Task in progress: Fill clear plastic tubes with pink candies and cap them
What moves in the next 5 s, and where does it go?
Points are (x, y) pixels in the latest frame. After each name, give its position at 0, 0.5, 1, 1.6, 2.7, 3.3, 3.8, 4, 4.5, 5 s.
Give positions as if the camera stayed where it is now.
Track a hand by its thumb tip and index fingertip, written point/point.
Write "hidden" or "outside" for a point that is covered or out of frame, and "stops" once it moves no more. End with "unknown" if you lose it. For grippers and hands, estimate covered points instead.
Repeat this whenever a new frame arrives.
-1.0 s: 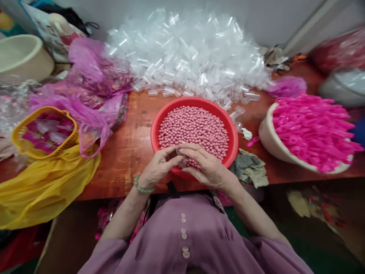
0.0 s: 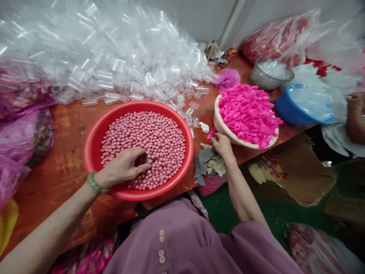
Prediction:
clear plastic tube with pink candies: (142, 159) (134, 154) (135, 157) (126, 160) (123, 154) (126, 157) (127, 157) (128, 157) (128, 154) (120, 160)
bright pink plastic cap: (212, 134) (211, 131) (165, 136) (138, 150) (142, 150) (126, 145) (125, 148) (126, 148) (129, 144) (121, 151)
left hand: (152, 163)/(142, 164) (139, 159)/(144, 157) (132, 157)/(143, 149) (128, 160)/(136, 159) (134, 159)/(132, 150) (128, 160)/(140, 155) (132, 157)/(139, 160) (133, 158)/(140, 159) (133, 159)/(137, 160) (122, 159)/(135, 160)
right hand: (212, 137)/(211, 136) (210, 137)/(213, 131) (167, 144)/(161, 136) (139, 152)/(134, 149) (136, 148)/(140, 141) (120, 145)/(128, 141) (124, 144)/(131, 142) (124, 144)/(131, 143) (131, 139)/(134, 140) (124, 149)/(125, 147)

